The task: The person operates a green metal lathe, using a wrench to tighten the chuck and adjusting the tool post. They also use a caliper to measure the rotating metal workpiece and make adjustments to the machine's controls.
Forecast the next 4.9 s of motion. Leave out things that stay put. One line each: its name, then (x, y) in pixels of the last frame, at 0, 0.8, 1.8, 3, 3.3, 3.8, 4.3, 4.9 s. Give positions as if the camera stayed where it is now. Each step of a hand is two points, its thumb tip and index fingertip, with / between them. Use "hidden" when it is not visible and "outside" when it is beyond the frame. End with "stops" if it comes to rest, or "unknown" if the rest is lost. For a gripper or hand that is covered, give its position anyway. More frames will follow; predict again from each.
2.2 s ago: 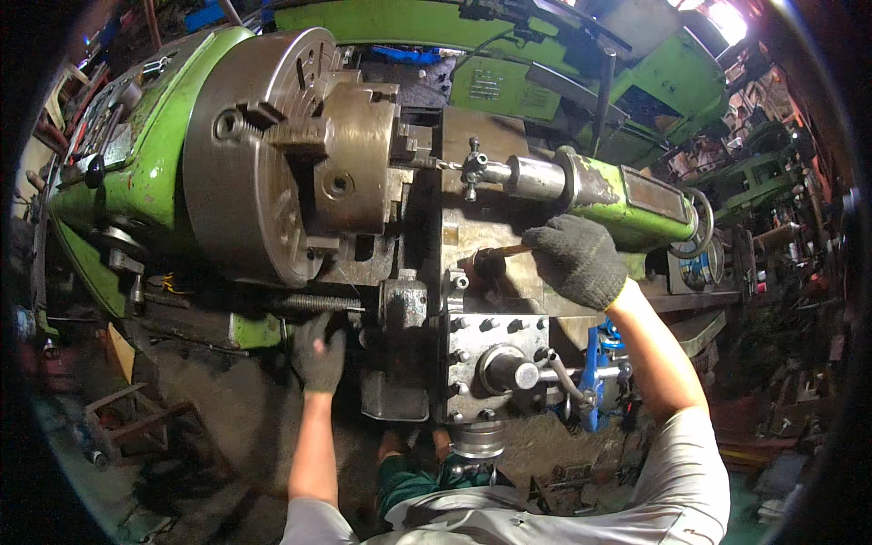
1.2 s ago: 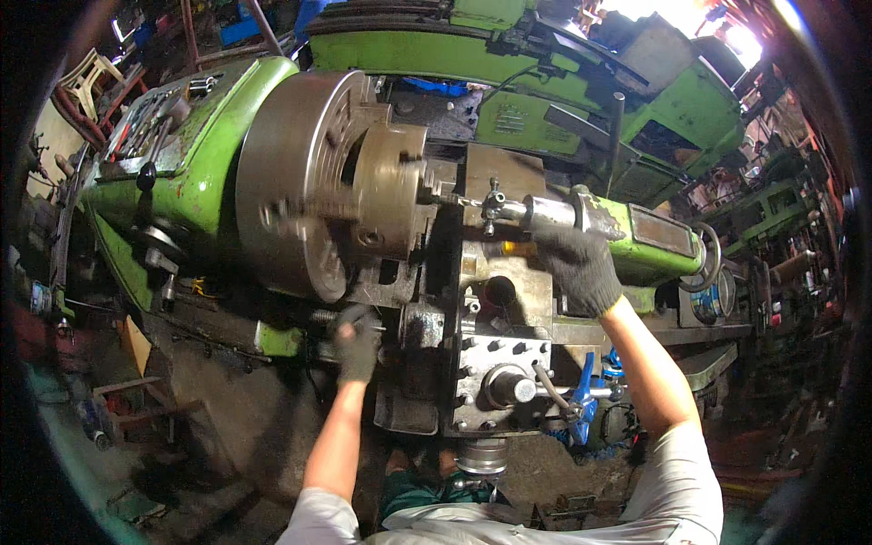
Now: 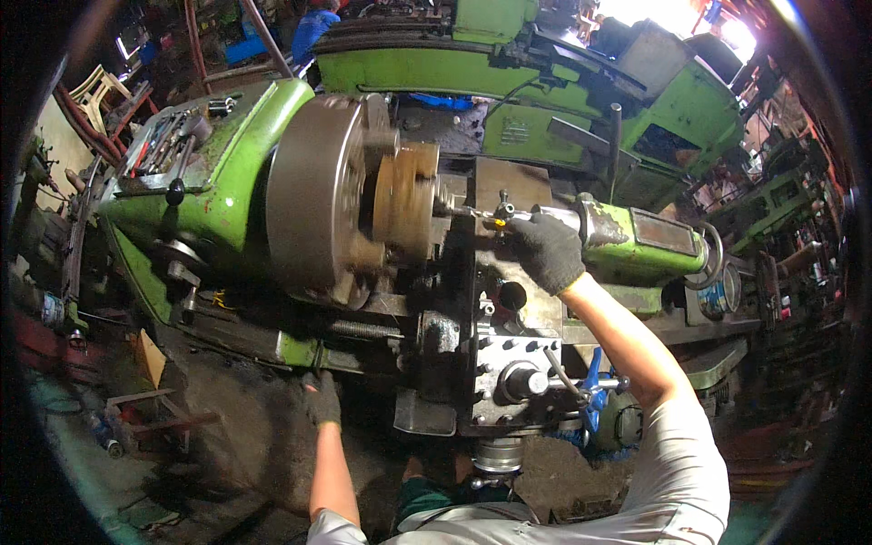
small brush with yellow handle: (496, 222) (488, 191) (509, 250) (526, 290) stops
blue coiled air hose: (606, 450) (606, 450) (606, 450) (606, 450) (606, 450) (606, 450) (640, 390) (655, 385)
left hand: (326, 373)/(309, 370) (372, 459)/(365, 456) (386, 456)/(378, 453) (384, 404)/(382, 396) (438, 266)/(468, 274) (457, 237)/(472, 259) (466, 425)/(459, 425) (613, 405)/(607, 367)
right hand: (517, 247)/(512, 223) (503, 178)/(500, 178) (515, 255)/(518, 235) (688, 400)/(695, 391) (581, 497)/(588, 496) (556, 518)/(558, 514) (610, 387)/(618, 363) (640, 368)/(644, 369)

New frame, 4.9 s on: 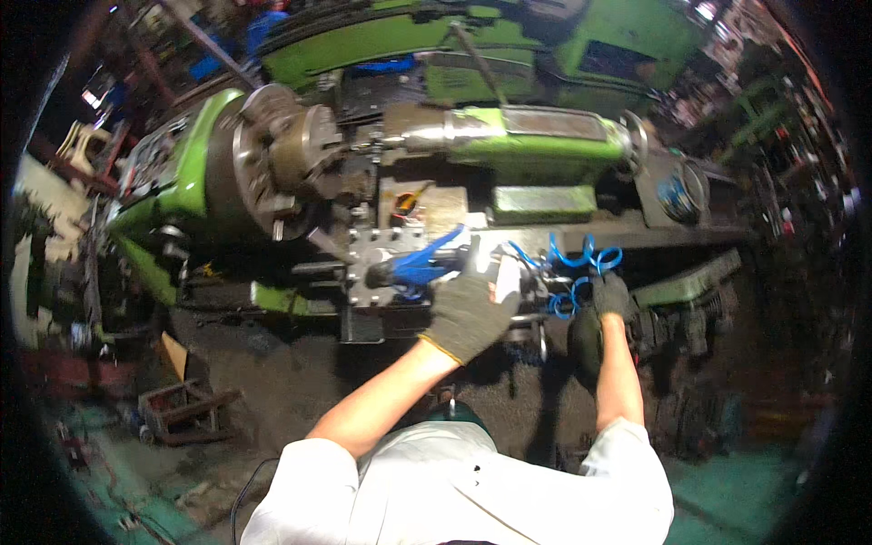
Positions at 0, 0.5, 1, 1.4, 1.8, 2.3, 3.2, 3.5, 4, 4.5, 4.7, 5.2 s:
blue coiled air hose: (579, 279) (599, 337) (537, 395) (521, 382) (514, 359) (537, 371) stops
left hand: (512, 296)/(497, 257) (500, 297)/(487, 253) (497, 310)/(492, 273) (494, 321)/(500, 285) (427, 367)/(432, 353) (341, 426)/(338, 425) (373, 400)/(371, 397) (359, 394)/(356, 390) (372, 400)/(371, 400) stops
right hand: (592, 274)/(600, 275) (625, 342)/(634, 335) (543, 437)/(554, 426) (527, 402)/(534, 392) (518, 375)/(528, 361) (556, 383)/(562, 381) (534, 427)/(537, 419) (528, 427)/(530, 417) (517, 398)/(517, 396) (521, 417)/(524, 409) (522, 397)/(531, 390) (514, 403)/(518, 406)

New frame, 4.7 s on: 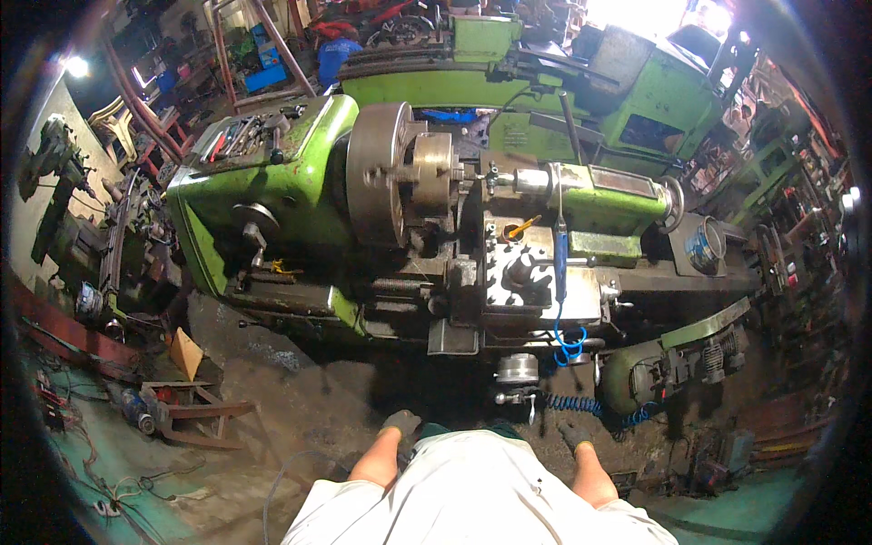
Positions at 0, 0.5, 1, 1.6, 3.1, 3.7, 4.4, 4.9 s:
right hand: (560, 425)/(567, 420) (554, 430)/(556, 434) (553, 429)/(559, 430) (553, 437)/(556, 427) (559, 435)/(559, 436) (558, 435)/(561, 434) (564, 450)/(563, 443) (564, 433)/(568, 431)

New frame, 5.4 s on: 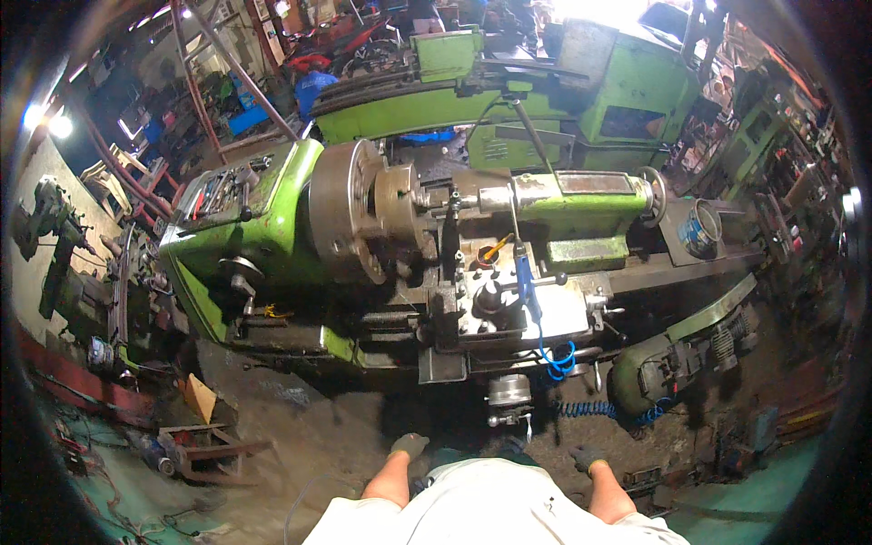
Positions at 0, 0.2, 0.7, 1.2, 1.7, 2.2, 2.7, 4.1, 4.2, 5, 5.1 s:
blue air blow gun: (525, 279) (525, 279) (525, 279) (525, 279) (525, 279) (525, 279) (525, 279) (471, 226) stops
thin metal lathe control lever with knob: (356, 358) (356, 358) (356, 358) (354, 359) (348, 361) (349, 361) (362, 371) (371, 367) stops
left hand: (427, 440)/(423, 439) (424, 441)/(420, 439) (351, 385)/(372, 382) (372, 371)/(370, 370) (359, 385)/(349, 375) (352, 365)/(351, 361) (384, 400)/(368, 385) (524, 276)/(507, 284) stops
right hand: (569, 452)/(573, 447) (570, 452)/(572, 452) (582, 462)/(588, 460) (577, 458)/(582, 457) (578, 459)/(584, 457) (588, 444)/(593, 443) (547, 334)/(586, 286) (472, 235)/(469, 216) stops

